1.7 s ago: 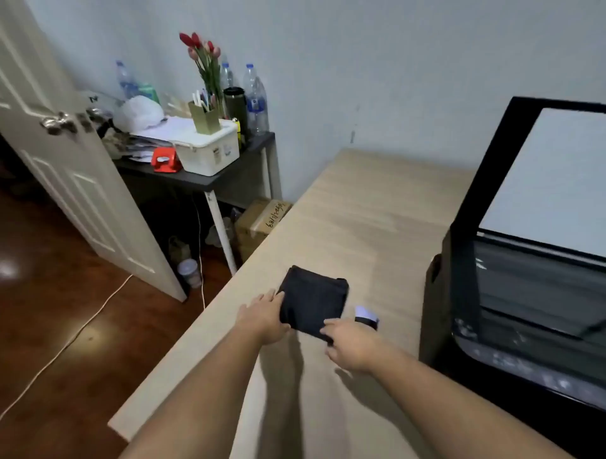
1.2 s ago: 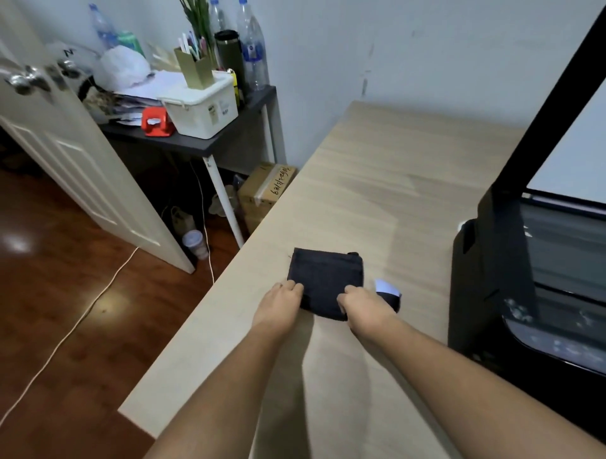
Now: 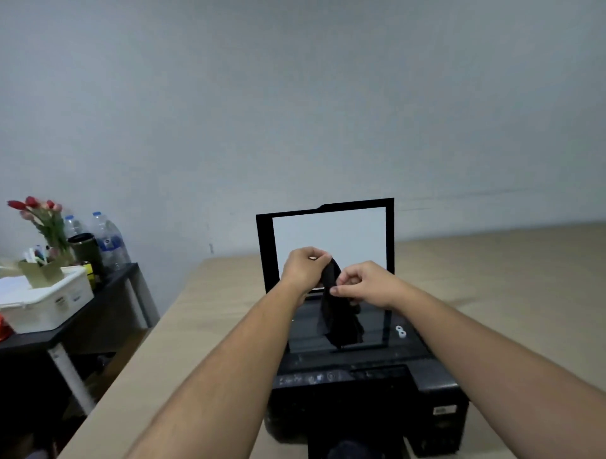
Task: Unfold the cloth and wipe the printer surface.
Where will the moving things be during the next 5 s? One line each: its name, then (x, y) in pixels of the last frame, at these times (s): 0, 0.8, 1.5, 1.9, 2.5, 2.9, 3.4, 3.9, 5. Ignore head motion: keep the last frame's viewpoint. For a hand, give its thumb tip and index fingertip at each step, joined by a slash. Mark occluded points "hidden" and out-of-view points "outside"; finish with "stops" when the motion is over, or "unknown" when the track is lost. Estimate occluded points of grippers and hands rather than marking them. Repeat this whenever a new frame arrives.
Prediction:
black cloth: (336, 308) (357, 289) (346, 285) (359, 274) (347, 300) (288, 348) (290, 349) (291, 350) (284, 377)
left hand: (328, 255)/(332, 260) (348, 262)/(349, 267) (336, 218)/(343, 223) (308, 269)/(308, 272) (335, 289)/(342, 278) (261, 341)/(269, 330) (260, 342)/(268, 330) (244, 345)/(269, 332) (237, 350)/(268, 331)
right hand: (329, 291)/(338, 292) (365, 238)/(365, 249) (355, 315)/(350, 307) (376, 247)/(373, 247) (344, 278)/(334, 269) (285, 344)/(277, 329) (288, 347)/(273, 335) (287, 348)/(270, 341) (278, 379)/(264, 374)

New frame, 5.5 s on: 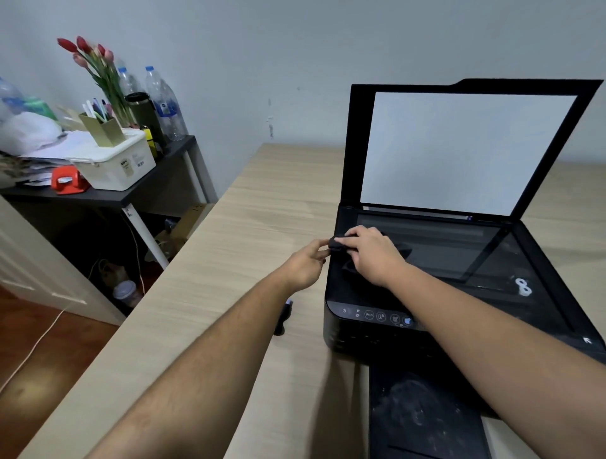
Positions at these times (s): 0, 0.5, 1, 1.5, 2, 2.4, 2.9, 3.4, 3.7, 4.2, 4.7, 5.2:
black cloth: (362, 259) (377, 269) (355, 297) (358, 321) (366, 323) (392, 283) (415, 288) (417, 324) (371, 328) (459, 312) (439, 306) (472, 313)
left hand: (310, 265)/(328, 244) (329, 265)/(333, 243) (328, 268)/(330, 246) (328, 263)/(330, 243) (329, 264)/(332, 244) (330, 264)/(333, 243) (329, 264)/(333, 242) (329, 262)/(332, 241) (329, 262)/(332, 242) (373, 267)/(376, 252) stops
right hand: (347, 247)/(334, 236) (373, 266)/(356, 251) (353, 302)/(335, 284) (351, 329)/(339, 297) (367, 337)/(348, 308) (382, 264)/(371, 248) (408, 277)/(389, 260) (414, 337)/(388, 308) (375, 343)/(342, 308) (449, 309)/(431, 282) (425, 307)/(405, 289) (466, 305)/(442, 290)

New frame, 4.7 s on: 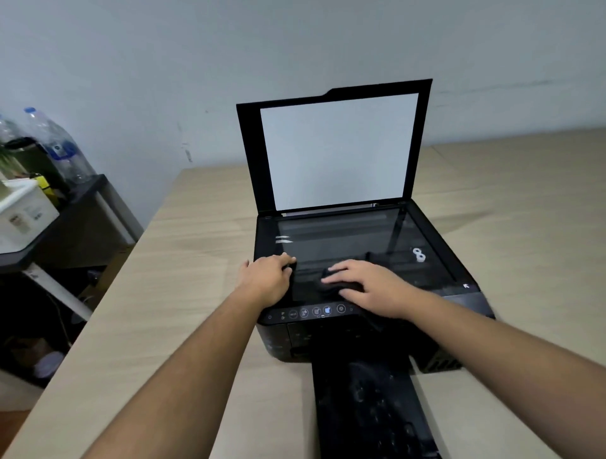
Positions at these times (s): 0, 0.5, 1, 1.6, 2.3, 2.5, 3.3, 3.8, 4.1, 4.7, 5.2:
black cloth: (352, 289) (380, 287) (375, 309) (458, 293) (465, 335) (456, 326) (454, 326) (456, 301) (455, 299) (409, 262) (414, 260)
left hand: (287, 263)/(294, 253) (289, 266)/(294, 254) (293, 277)/(294, 258) (349, 264)/(333, 248) (360, 268)/(353, 251) (359, 271)/(352, 252) (367, 259)/(352, 261) (365, 252)/(350, 261) (364, 248)/(350, 260) (350, 255)/(351, 256) (343, 262)/(352, 252)
right hand: (341, 292)/(323, 281) (375, 281)/(354, 273) (367, 320)/(346, 297) (445, 263)/(428, 243) (466, 328)/(450, 299) (438, 309)/(424, 290) (445, 316)/(428, 301) (445, 268)/(432, 254) (441, 263)/(428, 249) (387, 250)/(381, 238) (405, 240)/(402, 219)

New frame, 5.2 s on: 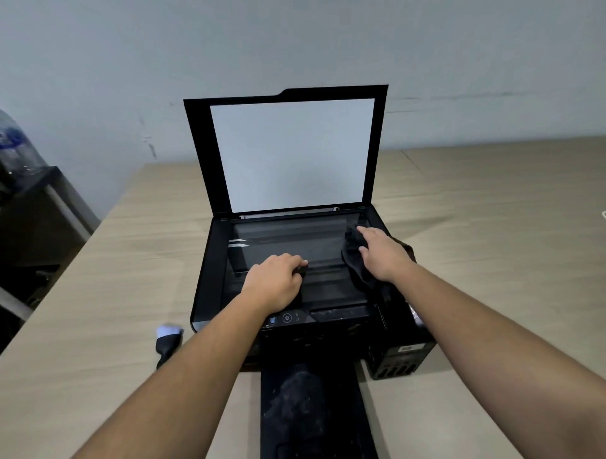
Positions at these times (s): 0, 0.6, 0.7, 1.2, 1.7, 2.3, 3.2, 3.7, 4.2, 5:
black cloth: (369, 267) (389, 318) (362, 315) (386, 332) (388, 292) (378, 300) (291, 323) (253, 328) (330, 306) (336, 334)
left hand: (294, 269)/(306, 259) (296, 272)/(305, 259) (296, 271)/(306, 259) (291, 273)/(305, 259) (292, 277)/(306, 257) (243, 271)/(249, 252) (197, 297)/(207, 273) (188, 295)/(209, 275) (239, 285)/(244, 260) (302, 330)/(294, 279)
right hand: (361, 246)/(359, 225) (382, 301)/(373, 276) (345, 314)/(337, 286) (383, 304)/(376, 288) (378, 261)/(371, 250) (363, 284)/(347, 267) (292, 328)/(260, 312) (257, 348)/(224, 326) (342, 319)/(308, 296) (322, 322)/(320, 309)

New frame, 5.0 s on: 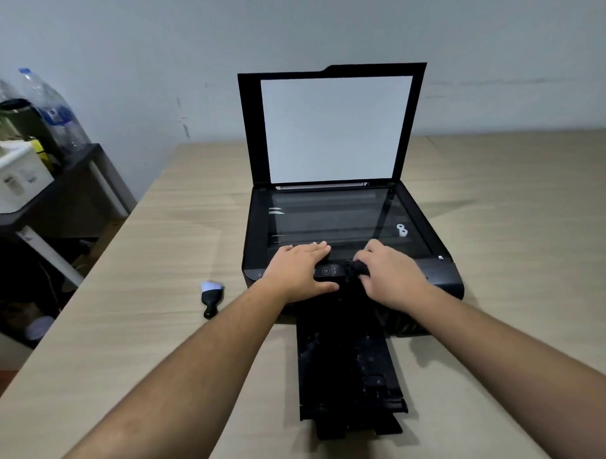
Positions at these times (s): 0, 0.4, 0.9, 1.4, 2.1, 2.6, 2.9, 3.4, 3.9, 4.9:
black cloth: (369, 286) (364, 291) (402, 280) (364, 288) (344, 276) (433, 254) (418, 284) (423, 281) (423, 284) (425, 288)
left hand: (339, 281)/(331, 239) (337, 285)/(330, 240) (335, 285)/(331, 240) (336, 283)/(331, 240) (336, 285)/(331, 240) (341, 281)/(333, 240) (353, 279)/(346, 241) (353, 279)/(346, 242) (351, 277)/(347, 240) (337, 281)/(322, 242)
right hand: (358, 274)/(355, 265) (357, 280)/(355, 266) (393, 263)/(376, 259) (352, 267)/(345, 258) (341, 266)/(341, 253) (433, 239)/(414, 227) (418, 260)/(399, 252) (416, 261)/(403, 254) (420, 264)/(395, 256) (419, 246)/(411, 238)

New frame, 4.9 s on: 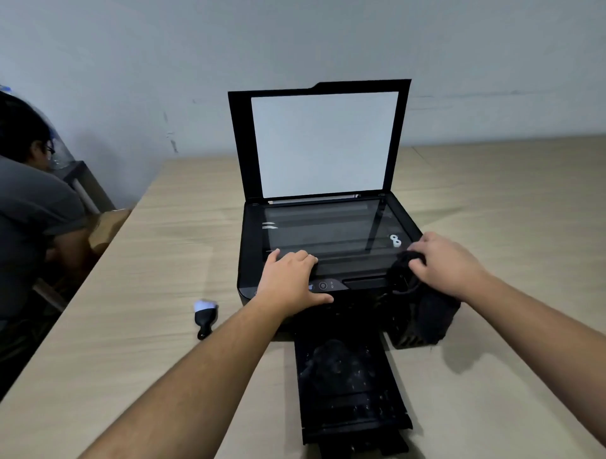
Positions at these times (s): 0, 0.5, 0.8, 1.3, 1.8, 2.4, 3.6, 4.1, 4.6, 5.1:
black cloth: (422, 298) (462, 291) (433, 321) (447, 331) (453, 326) (419, 320) (417, 326) (428, 329) (425, 338) (464, 353)
left hand: (335, 295)/(317, 256) (334, 293)/(317, 257) (346, 294)/(339, 256) (347, 294)/(337, 258) (348, 294)/(337, 258) (341, 291)/(336, 263) (334, 293)/(332, 266) (338, 297)/(334, 265) stops
right hand: (414, 256)/(406, 249) (466, 268)/(450, 252) (440, 333)/(428, 303) (439, 341)/(423, 340) (447, 338)/(432, 338) (419, 314)/(404, 312) (415, 339)/(410, 332) (433, 351)/(407, 334) (434, 364)/(406, 342) (469, 345)/(444, 333)

